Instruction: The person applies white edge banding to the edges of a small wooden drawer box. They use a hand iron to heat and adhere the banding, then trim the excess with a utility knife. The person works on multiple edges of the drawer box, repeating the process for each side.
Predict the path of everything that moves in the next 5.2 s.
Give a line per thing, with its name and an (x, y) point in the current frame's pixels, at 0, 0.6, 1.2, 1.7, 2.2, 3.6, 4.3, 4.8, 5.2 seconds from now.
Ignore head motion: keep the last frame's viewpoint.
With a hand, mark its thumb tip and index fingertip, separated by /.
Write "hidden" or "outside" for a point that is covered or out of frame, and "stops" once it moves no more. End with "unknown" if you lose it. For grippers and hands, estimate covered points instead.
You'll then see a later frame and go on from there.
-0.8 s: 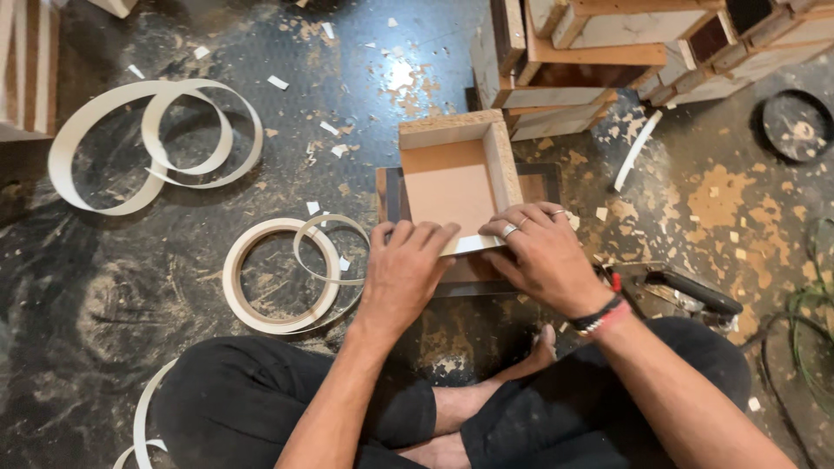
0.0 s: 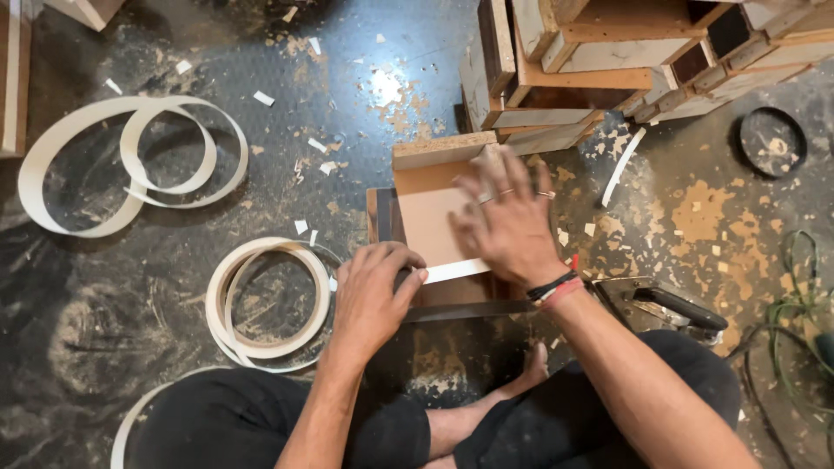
small wooden drawer box: (450, 208) (456, 208) (455, 208) (457, 205) (454, 204) (453, 205) (455, 203) (461, 205) (473, 216)
left hand: (423, 276)/(417, 268) (424, 273)/(424, 264) (428, 271)/(427, 265) (429, 270)/(427, 264) (424, 268)/(425, 263) (424, 266)/(425, 260) (429, 268)/(430, 264) (420, 265)/(425, 264) (407, 240)/(394, 229)
right hand: (457, 215)/(460, 178) (534, 221)/(530, 223) (522, 250)/(543, 253) (531, 249)/(531, 254) (533, 249)/(526, 253) (527, 227)/(533, 218) (468, 255)/(458, 202) (454, 272)/(446, 220) (482, 295)/(508, 230)

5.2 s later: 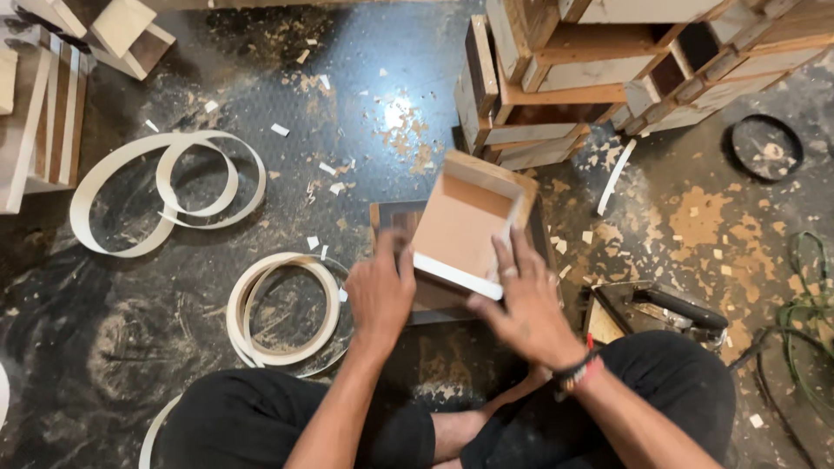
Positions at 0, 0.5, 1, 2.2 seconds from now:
small wooden drawer box: (469, 225) (497, 230) (494, 236) (472, 227)
narrow white edge banding roll with loose end: (284, 311) (284, 311) (287, 309) (322, 255)
left hand: (407, 249)/(396, 239) (421, 253)/(411, 221) (356, 315)/(353, 308) (302, 310)/(302, 320)
right hand: (479, 297)/(501, 236) (506, 283)/(513, 258) (478, 301)/(481, 257) (618, 228)/(617, 214)

